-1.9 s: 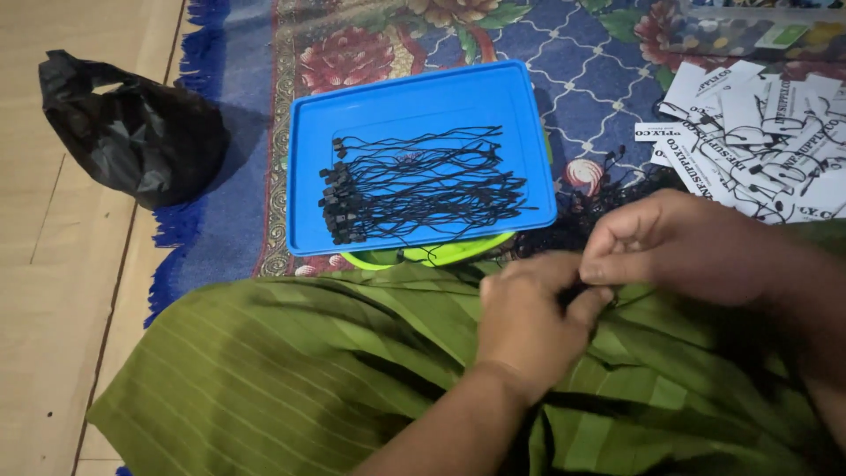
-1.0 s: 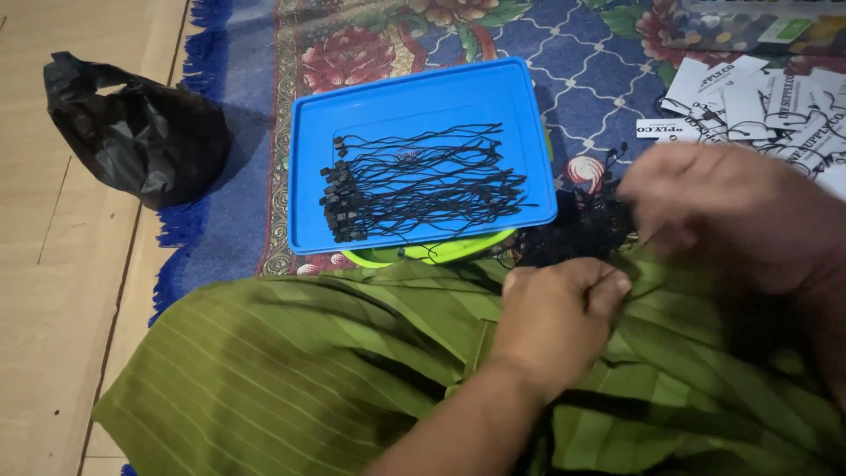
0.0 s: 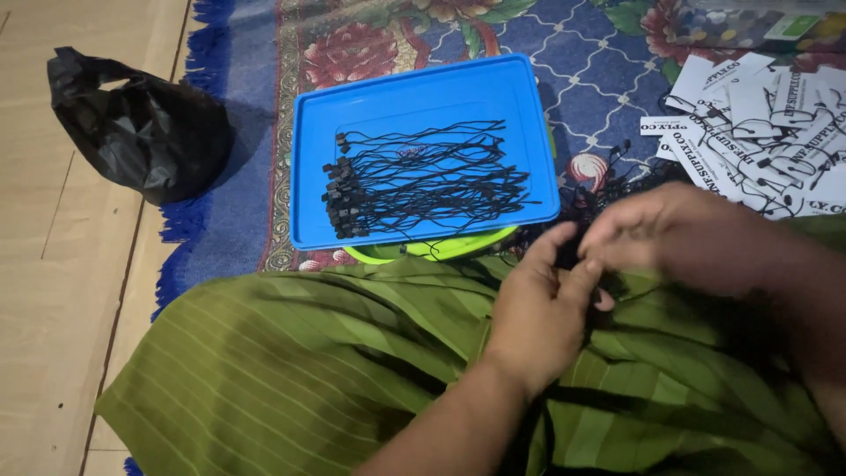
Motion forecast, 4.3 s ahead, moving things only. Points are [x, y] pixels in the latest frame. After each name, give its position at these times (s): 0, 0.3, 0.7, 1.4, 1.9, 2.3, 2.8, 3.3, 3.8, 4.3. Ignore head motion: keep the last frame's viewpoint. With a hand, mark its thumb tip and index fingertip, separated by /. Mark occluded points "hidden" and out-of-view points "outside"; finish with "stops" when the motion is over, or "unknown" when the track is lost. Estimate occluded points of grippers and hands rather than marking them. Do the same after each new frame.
tangled bundle of black tag strings: [576, 231] [585, 233] [577, 230] [574, 257] [574, 257] [574, 257] [574, 257] [586, 230] [597, 235] [615, 230]
black tag string with lock: hidden hidden hidden [544, 214] [443, 151] [418, 129] [417, 131] hidden hidden hidden
left hand: [591, 269]/[572, 230] [604, 288]/[589, 269] [586, 254]/[593, 269] [472, 231]/[476, 226] [357, 161]/[356, 162] [339, 137]/[343, 139] [341, 145]/[344, 138] [581, 296]/[576, 278] [613, 295]/[584, 242] [599, 279]/[597, 285]
right hand: [607, 258]/[588, 275] [669, 186]/[647, 187] [611, 261]/[590, 262] [642, 210]/[628, 214] [547, 150]/[541, 139] [518, 126]/[510, 121] [564, 131]/[556, 125] [601, 289]/[603, 288] [653, 241]/[653, 265] [691, 179]/[683, 192]

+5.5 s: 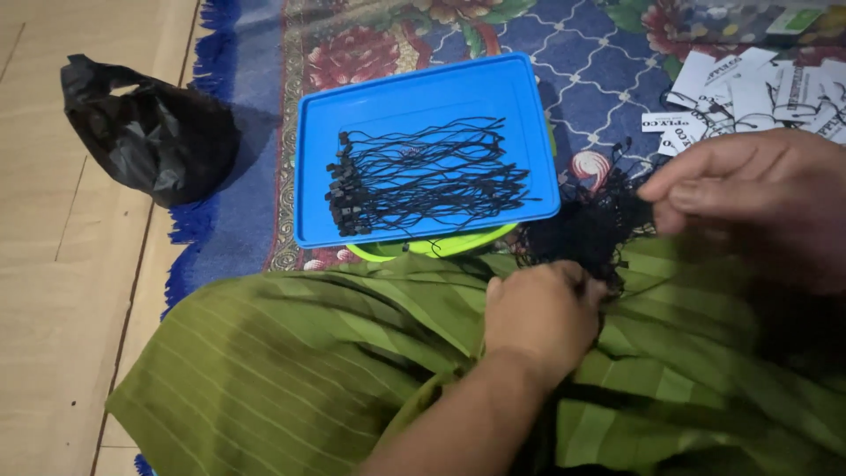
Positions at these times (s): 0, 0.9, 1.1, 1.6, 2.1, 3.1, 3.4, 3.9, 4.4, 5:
tangled bundle of black tag strings: [588, 231] [603, 213] [595, 219] [605, 217] [575, 224] [571, 225] [577, 233] [589, 206] [593, 254] [568, 248]
black tag string with lock: hidden hidden hidden hidden hidden hidden hidden hidden [578, 221] [475, 170]
left hand: [596, 291]/[582, 305] [654, 288]/[622, 219] [640, 309]/[613, 230] [602, 257]/[605, 268] [587, 224]/[626, 250] [619, 250]/[627, 285] [611, 289]/[607, 305] [622, 258]/[612, 234] [557, 224]/[565, 205] [379, 197]/[385, 190]
right hand: [684, 198]/[647, 200] [646, 241]/[638, 266] [666, 241]/[647, 262] [696, 170]/[679, 168] [614, 269]/[606, 262] [632, 235]/[590, 220] [645, 211]/[623, 206] [622, 253]/[597, 249] [619, 237]/[592, 243] [597, 153]/[595, 153]

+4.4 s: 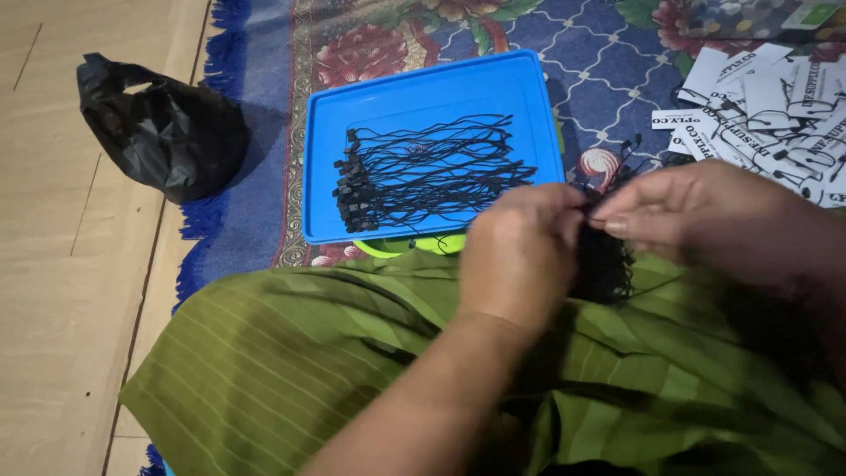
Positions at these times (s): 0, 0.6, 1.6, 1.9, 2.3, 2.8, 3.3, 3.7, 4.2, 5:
tangled bundle of black tag strings: [601, 251] [576, 245] [576, 245] [576, 245] [598, 220] [602, 231] [606, 233] [599, 242] [618, 231] [604, 240]
black tag string with lock: [587, 216] [484, 165] [423, 116] [413, 118] hidden hidden hidden hidden hidden hidden
left hand: [565, 219]/[574, 201] [388, 192]/[394, 186] [346, 146]/[350, 133] [403, 164]/[408, 162] [571, 302]/[574, 280] [574, 284]/[575, 288] [571, 270]/[581, 279] [515, 252]/[527, 256] [622, 321]/[608, 253] [508, 257]/[518, 244]
right hand: [628, 233]/[601, 240] [607, 149]/[605, 149] [530, 116]/[519, 107] [604, 185]/[612, 190] [605, 295]/[610, 297] [675, 250]/[658, 247] [663, 256]/[641, 270] [681, 230]/[660, 245] [731, 165]/[683, 183] [719, 131]/[705, 143]

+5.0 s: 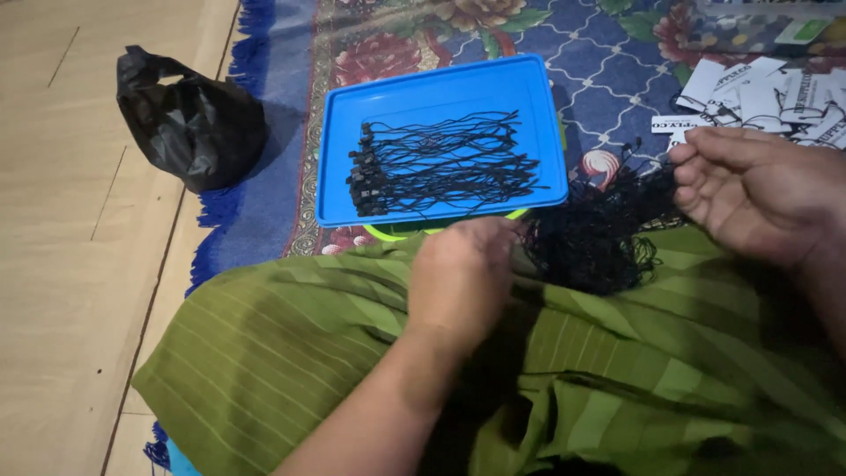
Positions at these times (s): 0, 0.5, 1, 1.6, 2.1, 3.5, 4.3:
tangled bundle of black tag strings: [595, 235] [582, 242] [582, 242] [582, 242] [599, 213] [591, 233] [590, 233]
black tag string with lock: [595, 198] [477, 172] [436, 107] [434, 113] hidden hidden hidden
left hand: [503, 241]/[512, 230] [385, 183]/[388, 182] [352, 130]/[359, 120] [364, 129]/[362, 116] [581, 282]/[585, 259] [508, 228]/[523, 231] [531, 295]/[537, 291]
right hand: [704, 130]/[690, 141] [581, 168]/[596, 180] [530, 101]/[529, 98] [569, 112]/[575, 105] [610, 274]/[623, 280] [694, 185]/[690, 179] [689, 131]/[682, 138]

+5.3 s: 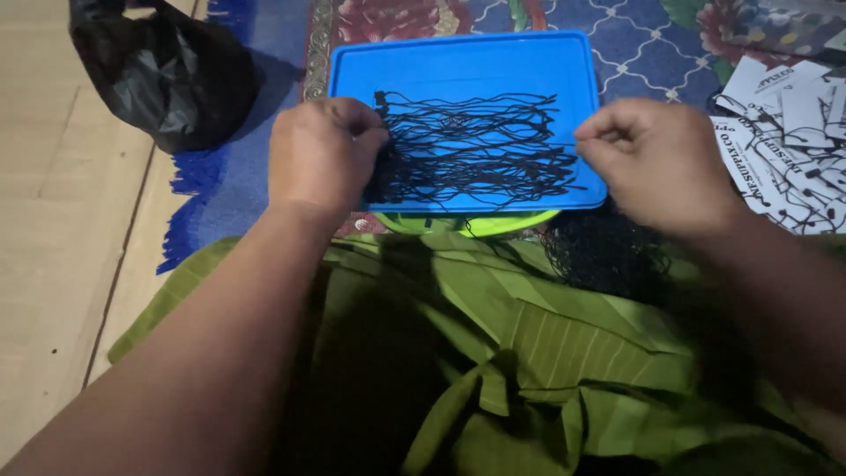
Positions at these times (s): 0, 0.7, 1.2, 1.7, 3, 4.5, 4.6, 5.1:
tangled bundle of black tag strings: [605, 254] [605, 254] [628, 222] [629, 228] [635, 244] [606, 248] stops
black tag string with lock: hidden hidden hidden hidden [651, 227] [467, 115] [468, 114] hidden
left hand: [371, 141]/[376, 132] [368, 125]/[373, 113] [620, 308]/[617, 280] [626, 281]/[635, 284] [594, 257]/[608, 261] [358, 127]/[372, 111] [359, 124]/[372, 112] [360, 140]/[374, 120]
right hand: [589, 150]/[584, 141] [599, 121]/[583, 115] [639, 295]/[624, 287] [660, 279]/[621, 241] [713, 210]/[707, 212] [577, 123]/[564, 119] [575, 124]/[564, 121] [646, 134]/[639, 126]

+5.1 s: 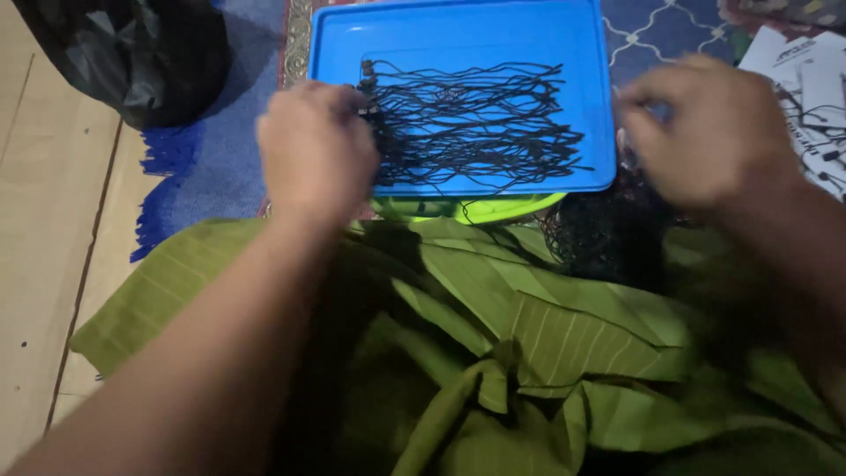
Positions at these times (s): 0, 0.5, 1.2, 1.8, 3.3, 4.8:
tangled bundle of black tag strings: [605, 238] [629, 204] [630, 219] [626, 239] [626, 224] [639, 233]
left hand: [344, 127]/[358, 104] [610, 286]/[608, 244] [647, 270]/[624, 270] [611, 266]/[611, 271] [642, 279]/[640, 291] [577, 240]/[583, 227]
right hand: [642, 116]/[634, 108] [629, 271]/[630, 275] [645, 252]/[626, 213] [652, 282]/[619, 237] [697, 225]/[663, 214] [706, 212]/[684, 215]

